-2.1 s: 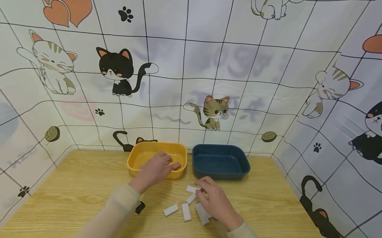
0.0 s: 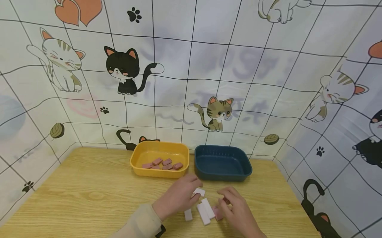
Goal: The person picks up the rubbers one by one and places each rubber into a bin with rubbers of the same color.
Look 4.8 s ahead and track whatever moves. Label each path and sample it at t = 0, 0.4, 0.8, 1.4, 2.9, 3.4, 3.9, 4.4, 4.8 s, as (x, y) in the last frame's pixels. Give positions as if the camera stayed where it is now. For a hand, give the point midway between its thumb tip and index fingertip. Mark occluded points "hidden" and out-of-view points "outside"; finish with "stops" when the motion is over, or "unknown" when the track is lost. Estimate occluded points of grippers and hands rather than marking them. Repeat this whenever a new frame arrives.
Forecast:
pink rubber: (218, 213) (218, 213) (218, 213) (218, 213) (223, 215) (223, 213) (220, 207) (212, 198) (206, 191)
left hand: (204, 191) (209, 196) (215, 203) (219, 211) (223, 212) (225, 213) (224, 206) (215, 198) (209, 191)
right hand: (220, 197) (224, 199) (227, 201) (230, 204) (232, 206) (232, 205) (230, 205) (227, 203) (223, 202)

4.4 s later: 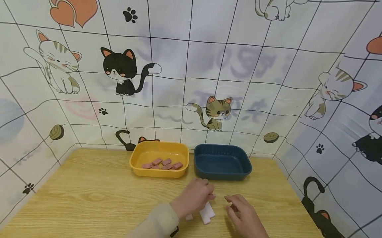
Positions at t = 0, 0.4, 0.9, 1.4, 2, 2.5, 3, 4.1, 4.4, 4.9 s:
pink rubber: (211, 197) (205, 190) (196, 180) (184, 164) (179, 156) (176, 156) (176, 159) (173, 160) stops
left hand: (215, 197) (209, 190) (200, 181) (187, 165) (181, 157) (179, 157) (177, 159) (172, 157) (173, 158) (175, 160)
right hand: (227, 202) (223, 201) (218, 197) (212, 192) (206, 185) (202, 181) (200, 182) (198, 182) (199, 181) (201, 181)

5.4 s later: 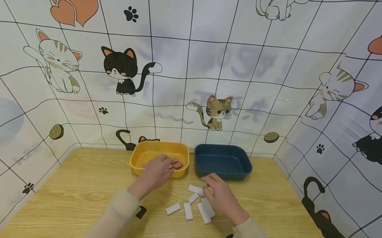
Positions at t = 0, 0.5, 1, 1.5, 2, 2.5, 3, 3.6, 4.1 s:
white rubber: (196, 190) (196, 190) (196, 190) (196, 190) (196, 190) (196, 190) (196, 190) (198, 185) (204, 172)
left hand: (177, 167) (176, 177) (179, 186) (184, 194) (188, 202) (191, 206) (194, 204) (195, 199) (195, 194)
right hand: (204, 183) (208, 186) (209, 188) (208, 190) (206, 191) (204, 194) (204, 193) (206, 189) (212, 176)

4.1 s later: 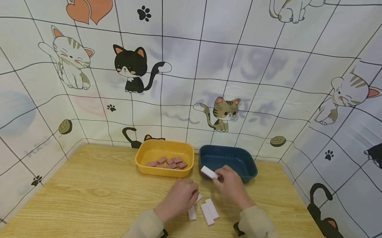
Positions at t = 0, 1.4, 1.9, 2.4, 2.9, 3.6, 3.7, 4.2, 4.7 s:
left hand: (200, 194) (198, 186) (195, 187) (188, 189) (182, 194) (177, 200) (176, 201) (175, 206) (177, 207)
right hand: (217, 177) (217, 169) (217, 170) (208, 177) (199, 187) (191, 197) (190, 199) (185, 205) (187, 209)

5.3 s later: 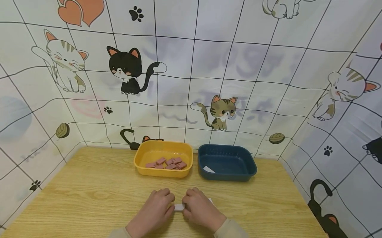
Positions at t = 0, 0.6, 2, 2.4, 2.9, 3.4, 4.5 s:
white rubber: (179, 208) (188, 193) (212, 167) (215, 166) (217, 168) stops
left hand: (176, 207) (181, 202) (195, 185) (196, 184) (195, 185) (194, 185) (191, 191)
right hand: (187, 209) (196, 196) (217, 171) (220, 169) (221, 167) (220, 168) (210, 182)

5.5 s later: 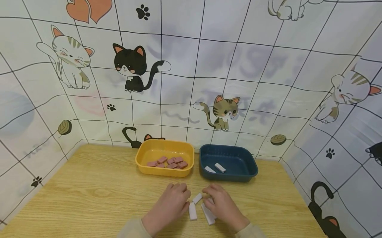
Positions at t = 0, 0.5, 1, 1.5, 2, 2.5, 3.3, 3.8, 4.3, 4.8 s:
white rubber: (198, 198) (198, 198) (198, 197) (198, 197) (198, 197) (201, 192) (212, 181) (222, 170) (229, 165) (231, 166)
left hand: (191, 202) (189, 206) (189, 209) (189, 211) (189, 209) (191, 207) (197, 200) (202, 194) (204, 191) (206, 190)
right hand: (205, 195) (205, 196) (203, 195) (202, 195) (203, 198) (206, 194) (218, 184) (228, 174) (235, 169) (237, 170)

